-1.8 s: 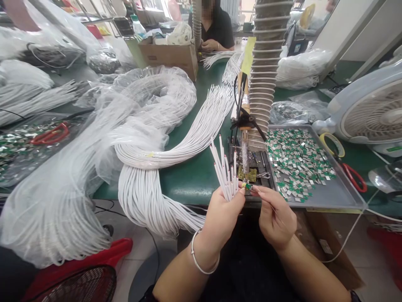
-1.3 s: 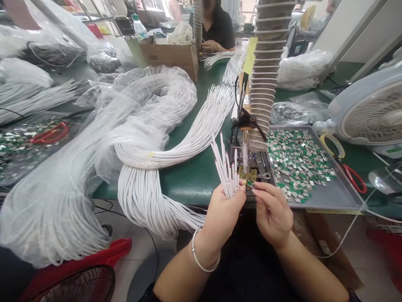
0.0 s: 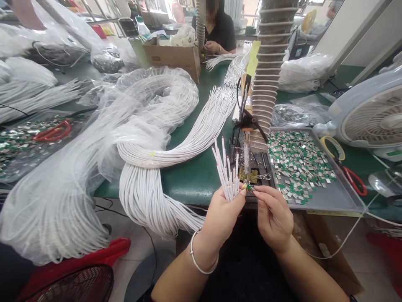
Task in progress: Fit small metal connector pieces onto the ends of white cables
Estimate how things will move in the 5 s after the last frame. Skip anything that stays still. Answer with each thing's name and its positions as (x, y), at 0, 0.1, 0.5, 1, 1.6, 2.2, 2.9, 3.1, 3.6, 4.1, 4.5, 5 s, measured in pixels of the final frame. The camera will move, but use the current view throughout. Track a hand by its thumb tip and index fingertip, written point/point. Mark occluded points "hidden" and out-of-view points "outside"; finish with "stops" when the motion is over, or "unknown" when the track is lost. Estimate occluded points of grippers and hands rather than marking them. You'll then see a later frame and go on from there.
bunch of white cables: (229, 179) (228, 179) (229, 175) (230, 174) (229, 179) (229, 181) (231, 174) (231, 173) (231, 173) (230, 176) (226, 186) (219, 188)
solder wire: (332, 255) (332, 255) (329, 253) (327, 253) (329, 256) (330, 255) (330, 253) (330, 253) (330, 255) (331, 255) (334, 263) (367, 265)
left hand: (247, 189)/(246, 189) (246, 188)/(245, 189) (246, 185)/(246, 186) (248, 185)/(248, 185) (249, 192)/(246, 192) (247, 194)/(245, 195) (246, 188)/(245, 189) (247, 187)/(246, 188) (246, 187)/(247, 188) (245, 188)/(245, 189) (244, 195)/(246, 204) (243, 204)/(234, 214)
right hand: (261, 201)/(252, 194) (260, 200)/(252, 194) (257, 197)/(249, 190) (259, 198)/(251, 191) (261, 197)/(252, 190) (260, 200)/(252, 188) (259, 196)/(252, 192) (259, 196)/(253, 191) (258, 194)/(252, 191) (259, 196)/(251, 192) (264, 207)/(254, 201) (310, 176)/(302, 171)

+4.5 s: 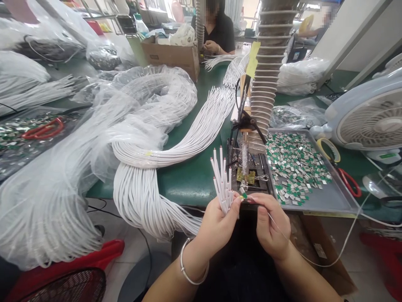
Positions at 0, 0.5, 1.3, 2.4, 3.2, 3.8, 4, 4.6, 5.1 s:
solder wire: (330, 265) (361, 266) (366, 262) (339, 263) (327, 272) (326, 286) (325, 285) (320, 284) (318, 281)
small green and metal connector: hidden hidden hidden hidden (281, 193) (273, 199) (265, 198) (250, 196) (247, 196)
left hand: (241, 197)/(243, 206) (240, 206)/(231, 216) (231, 203)/(234, 204) (232, 205)/(234, 202) (237, 208)/(234, 205) (242, 196)/(239, 197) (240, 194)/(241, 199) (246, 196)/(244, 196) (248, 196)/(244, 195)
right hand: (261, 208)/(251, 202) (307, 177)/(298, 172) (287, 176)/(280, 176) (276, 178)/(275, 178) (289, 186)/(285, 186) (277, 201)/(274, 203) (270, 202)/(268, 201) (256, 199)/(254, 196) (255, 200)/(249, 197)

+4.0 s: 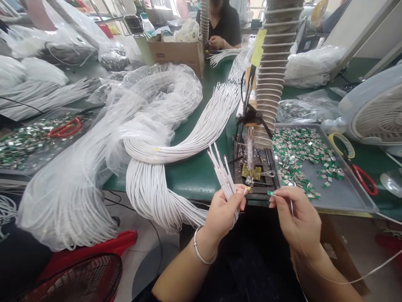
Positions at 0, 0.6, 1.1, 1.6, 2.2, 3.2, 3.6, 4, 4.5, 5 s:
bunch of white cables: (225, 179) (232, 179) (231, 181) (230, 177) (231, 175) (233, 172) (234, 173) (234, 173) (232, 178) (235, 176)
solder wire: (333, 281) (327, 280) (326, 276) (334, 258) (332, 256) (328, 253) (327, 252) (328, 252) (333, 260) (332, 255)
small green and metal connector: (271, 193) (255, 191) (253, 190) (253, 186) (253, 183) (254, 180) (254, 180) (254, 181) (252, 186) (252, 184)
left hand: (245, 188)/(246, 194) (252, 191)/(250, 191) (253, 191)/(250, 190) (247, 187)/(247, 186) (248, 184)/(248, 183) (250, 183)/(250, 179) (249, 184)/(249, 181) (250, 184)/(249, 181) (249, 190)/(248, 190) (250, 188)/(250, 190)
right hand: (277, 197)/(274, 196) (262, 194)/(259, 191) (260, 195)/(255, 192) (273, 199)/(269, 190) (262, 195)/(254, 191) (262, 192)/(254, 185) (262, 193)/(254, 186) (263, 193)/(254, 186) (260, 191)/(253, 187) (268, 194)/(264, 187)

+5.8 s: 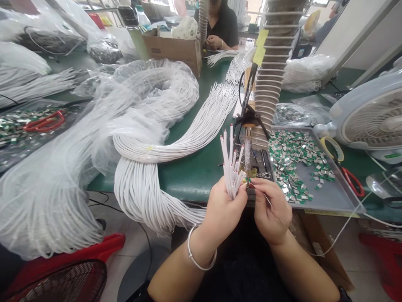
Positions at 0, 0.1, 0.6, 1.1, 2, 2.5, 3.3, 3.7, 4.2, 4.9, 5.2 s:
bunch of white cables: (232, 173) (232, 173) (232, 172) (231, 179) (218, 184) (215, 185) (214, 186) (211, 187) (214, 183) (219, 181) (218, 182)
solder wire: (325, 253) (325, 253) (324, 251) (327, 255) (353, 253) (348, 264) (325, 276) (326, 280) (332, 270) stops
small green and metal connector: hidden hidden hidden hidden (281, 180) (281, 182) hidden hidden hidden (260, 195) (257, 195)
left hand: (245, 185)/(245, 188) (244, 185)/(246, 189) (244, 185)/(247, 189) (244, 190)/(245, 193) (238, 197)/(236, 202) (232, 199)/(233, 193) (231, 196)/(231, 193) (230, 195)/(227, 189) (233, 191)/(234, 192) (239, 191)/(242, 193) (239, 192)/(239, 187)
right hand: (257, 192)/(252, 188) (257, 192)/(252, 188) (257, 190)/(251, 188) (258, 196)/(251, 192) (283, 182)/(280, 180) (286, 184)/(282, 183) (257, 206)/(253, 206) (256, 211)/(253, 214) (265, 202)/(257, 200) (266, 200)/(259, 196) (263, 200)/(257, 196)

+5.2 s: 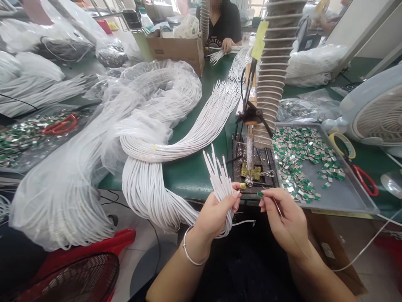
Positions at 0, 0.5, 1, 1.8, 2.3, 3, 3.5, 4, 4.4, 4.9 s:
bunch of white cables: (220, 180) (224, 181) (225, 181) (230, 183) (230, 179) (232, 175) stops
solder wire: (339, 270) (337, 269) (330, 259) (330, 259) (327, 268) (333, 262) (327, 252) (324, 250) (325, 253) (325, 249)
small green and metal connector: (260, 194) (258, 194) (251, 192) (251, 191) (251, 188) (252, 183) stops
left hand: (241, 191)/(242, 185) (242, 191)/(244, 192) (245, 190)/(247, 192) (252, 194)/(249, 191) (246, 190)/(245, 188) (248, 185)/(248, 183) (248, 183)/(249, 180) stops
right hand: (267, 199)/(261, 194) (264, 198)/(259, 194) (258, 195)/(253, 192) (258, 197)/(251, 191) (258, 227)/(244, 219) (265, 198)/(256, 191) (262, 194)/(254, 187) stops

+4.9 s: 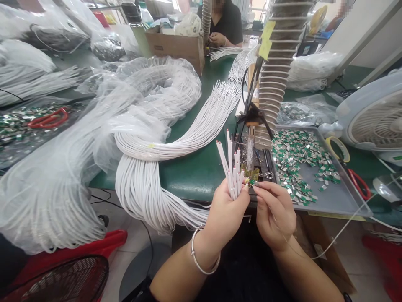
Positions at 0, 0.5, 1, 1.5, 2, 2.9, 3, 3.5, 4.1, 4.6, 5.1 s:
bunch of white cables: (233, 174) (234, 174) (233, 176) (230, 182) (231, 183) (236, 173) (236, 173) (236, 174) (229, 178) (230, 175) (231, 172)
solder wire: (324, 253) (322, 249) (323, 254) (334, 265) (328, 261) (325, 253) (325, 252) (325, 254) (329, 257) (330, 256) (327, 252)
small green and metal connector: (252, 182) (253, 181) (252, 184) (250, 194) (248, 191) (250, 180) (250, 180) (251, 180) (249, 185) (251, 187) (252, 183)
left hand: (247, 186)/(248, 181) (248, 184)/(249, 181) (246, 187)/(247, 181) (245, 192)/(245, 192) (246, 195)/(247, 198) (247, 187)/(249, 184) (246, 187)/(248, 184) (246, 188)/(249, 185) (244, 188)/(246, 193) (247, 185)/(249, 192) (248, 181)/(249, 187)

